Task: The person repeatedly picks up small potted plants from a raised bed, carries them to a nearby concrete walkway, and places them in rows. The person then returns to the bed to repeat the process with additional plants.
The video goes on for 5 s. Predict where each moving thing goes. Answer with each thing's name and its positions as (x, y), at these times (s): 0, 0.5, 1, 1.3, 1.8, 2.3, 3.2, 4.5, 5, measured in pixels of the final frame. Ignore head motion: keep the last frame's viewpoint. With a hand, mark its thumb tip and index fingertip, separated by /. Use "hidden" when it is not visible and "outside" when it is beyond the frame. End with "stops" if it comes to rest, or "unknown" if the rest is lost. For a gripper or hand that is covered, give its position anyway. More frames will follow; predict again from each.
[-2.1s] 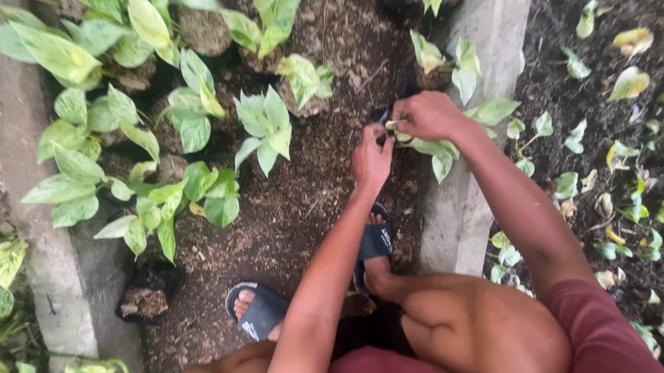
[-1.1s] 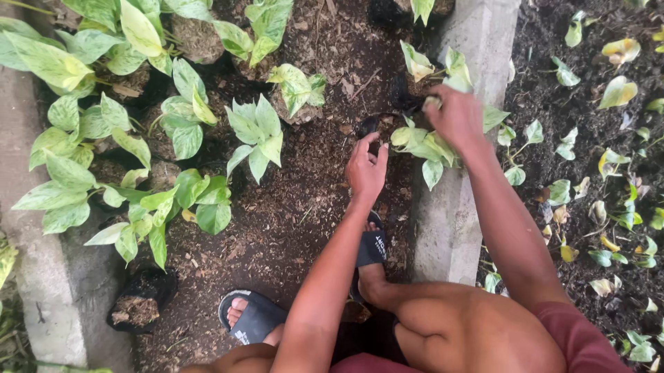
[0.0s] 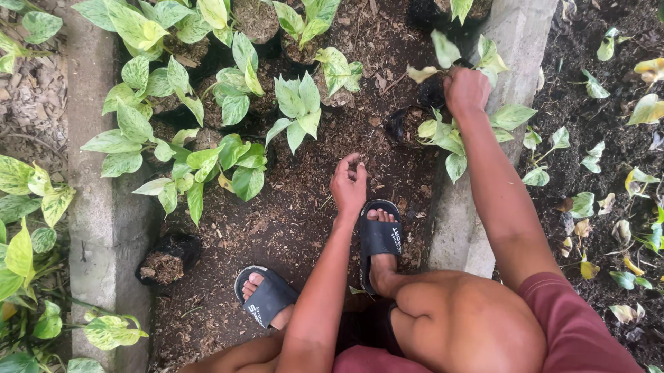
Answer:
small pale-leaved plant in black bag: (413, 126) (413, 126) (413, 126) (395, 138) (316, 175) (312, 181) (313, 173) (308, 168) (305, 166)
broad-leaved plant in black bag: (459, 133) (459, 133) (459, 133) (459, 133) (459, 133) (459, 133) (368, 143) (354, 145) (354, 140)
sparse long-stemmed plant in black bag: (444, 81) (444, 81) (444, 81) (444, 81) (444, 81) (444, 81) (444, 81) (403, 184) (360, 191)
wilted yellowish leaf: (421, 74) (368, 166) (402, 202) stops
left hand: (362, 158)/(357, 146) (346, 160)/(341, 150) (364, 157)/(360, 151) (343, 170)/(337, 163) (312, 196)/(295, 183) (315, 192)/(299, 190) (317, 185)/(320, 188) (339, 176)/(333, 152) (340, 178)/(339, 174)
right hand: (441, 69)/(447, 69) (411, 188)/(410, 186) (417, 141)/(406, 149) (391, 149)/(386, 154) (335, 182)/(346, 173) (322, 166)/(335, 168) (357, 157)/(358, 154) (414, 186)/(407, 188) (369, 179)/(363, 171)

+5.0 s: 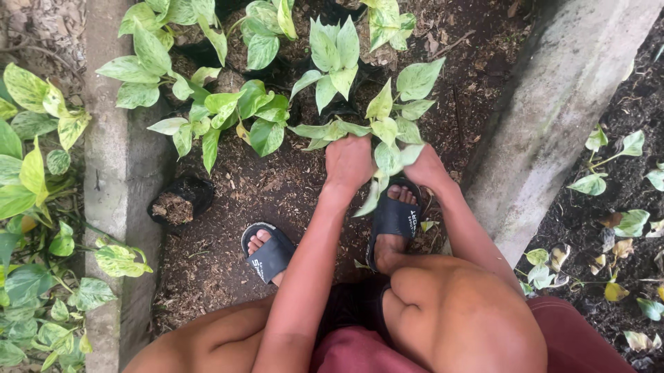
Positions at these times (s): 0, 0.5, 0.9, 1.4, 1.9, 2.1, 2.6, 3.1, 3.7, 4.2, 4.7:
small pale-leaved plant in black bag: (332, 128) (325, 130) (274, 205) (286, 201) (287, 199) (285, 199) (286, 199) (286, 199) (287, 198) (288, 196) (289, 192)
broad-leaved plant in black bag: (392, 108) (392, 120) (315, 151) (330, 156) (332, 154) (331, 155) (332, 154) (333, 152) stops
sparse long-stemmed plant in black bag: (386, 166) (380, 166) (336, 191) (347, 195) (348, 195) (348, 196) (349, 195) (349, 195) (351, 195) (350, 189) (353, 187)
crinkled yellow-green plant in black bag: (384, 35) (384, 35) (384, 35) (392, 22) (448, 28) (448, 28) (448, 28) (448, 28) (447, 27) (422, 24) (421, 29)
pale green leafy plant in black bag: (333, 62) (333, 62) (333, 62) (333, 62) (333, 62) (333, 62) (350, 62) stops
left hand: (367, 148)/(366, 143) (352, 148)/(356, 147) (310, 195)/(313, 188) (319, 189)/(319, 187) (318, 192)/(319, 188) (320, 191)/(320, 190) (326, 186)/(322, 184) (326, 184)/(322, 185) (324, 187)/(321, 186) (325, 184)/(322, 186) (326, 182)/(328, 185)
right hand: (397, 154)/(392, 144) (414, 130)/(410, 118) (361, 79)/(367, 80) (402, 43)/(387, 47) (421, 64)/(412, 80) (349, 76)/(354, 84) (382, 29)/(378, 28) (383, 7)/(373, 11) (408, 48)/(411, 47) (391, 62)/(383, 21) (386, 50)/(384, 50)

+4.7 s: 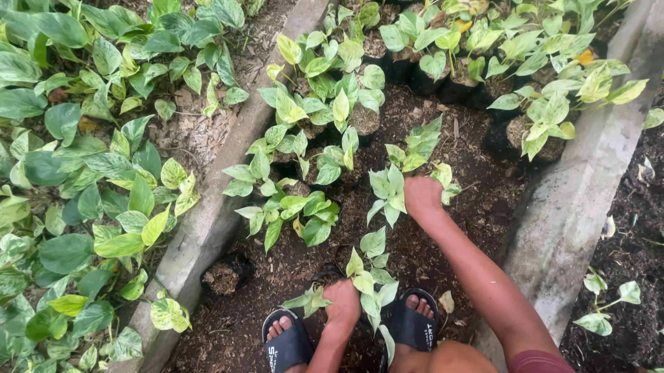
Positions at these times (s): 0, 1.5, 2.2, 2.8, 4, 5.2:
small pale-leaved plant in black bag: (316, 290) outside hidden hidden hidden outside
broad-leaved plant in black bag: (366, 259) outside hidden hidden hidden outside
sparse long-stemmed plant in black bag: (376, 296) outside hidden hidden hidden outside
crinkled yellow-green plant in black bag: (441, 182) hidden hidden hidden hidden outside
pale green leafy plant in black bag: (389, 193) outside hidden hidden hidden outside
green variegated plant in black bag: (415, 155) (47, 215) hidden hidden hidden outside
left hand: (351, 288)/(352, 291) outside unknown
right hand: (414, 190)/(412, 190) outside/(129, 342) unknown

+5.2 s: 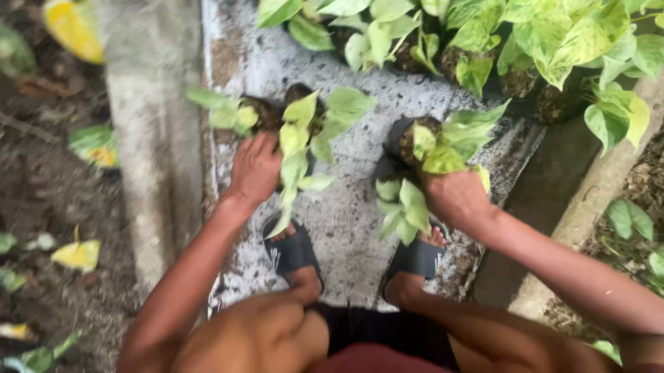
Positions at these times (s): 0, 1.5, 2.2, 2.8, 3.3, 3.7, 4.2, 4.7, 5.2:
small pale-leaved plant in black bag: (244, 114) (230, 6) outside hidden hidden hidden hidden hidden hidden
broad-leaved plant in black bag: (311, 116) (253, 62) (231, 1) (250, 22) (250, 22) (250, 22) (250, 22) (250, 22) hidden
sparse long-stemmed plant in black bag: (297, 174) (298, 171) (298, 171) (298, 171) (272, 114) (218, 60) stops
crinkled yellow-green plant in black bag: (473, 178) (437, 195) stops
green variegated plant in black bag: (430, 142) (426, 147) (426, 147) (426, 147) (426, 147) (426, 147) (427, 143) (314, 99) (244, 75)
left hand: (276, 163)/(282, 150) (208, 5)/(230, 10) (271, 31)/(254, 14) (289, 148)/(282, 147) (253, 125)/(262, 132) (210, 55)/(227, 61) (270, 69)/(263, 60) (266, 82)/(250, 60) (306, 119)/(296, 99)
right hand: (423, 186)/(425, 172) (293, 58)/(289, 51) outside/(285, 1) (346, 105)/(344, 99) (603, 134)/(572, 151) (528, 158)/(524, 155) (453, 139)/(447, 132) (356, 85)/(344, 84) (299, 88)/(300, 89)

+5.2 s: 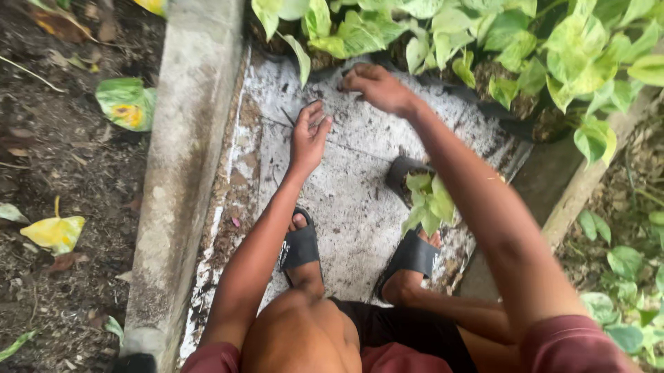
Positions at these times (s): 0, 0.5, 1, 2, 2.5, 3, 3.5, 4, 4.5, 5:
crinkled yellow-green plant in black bag: (470, 187) (470, 187) (470, 187) (470, 187) (470, 187) (462, 190) (401, 108) (398, 98) (396, 93) (395, 89)
pale green leafy plant in black bag: (421, 193) (422, 193) (372, 137) (358, 70) (361, 62) stops
left hand: (334, 111)/(325, 91) (367, 196)/(366, 185) (362, 151)/(352, 128) (348, 92)/(327, 59) (350, 115)/(332, 87) (349, 206)/(350, 188) (326, 222)/(325, 206) (325, 218)/(326, 206) (325, 214)/(327, 203) (326, 204)/(327, 191)
right hand: (339, 80)/(334, 82) (424, 188)/(404, 158) (370, 112)/(357, 93) (366, 71)/(358, 63) (404, 117)/(398, 112) (462, 206)/(451, 199) (391, 115)/(381, 104) (368, 118)/(421, 108) (361, 102)/(413, 81) (368, 141)/(420, 131)

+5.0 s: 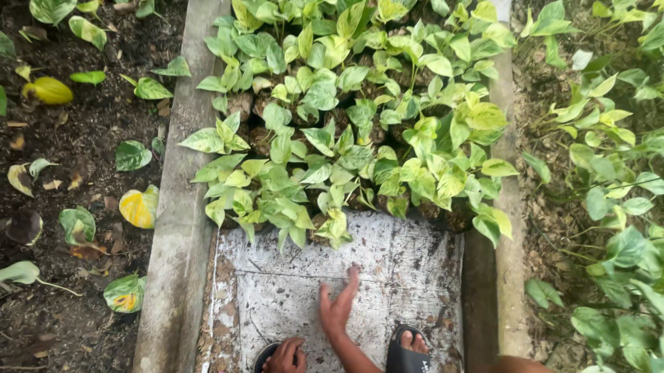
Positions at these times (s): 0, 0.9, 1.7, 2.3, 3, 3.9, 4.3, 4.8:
left hand: (306, 336)/(305, 323) outside unknown
right hand: (321, 272)/(360, 253) outside unknown

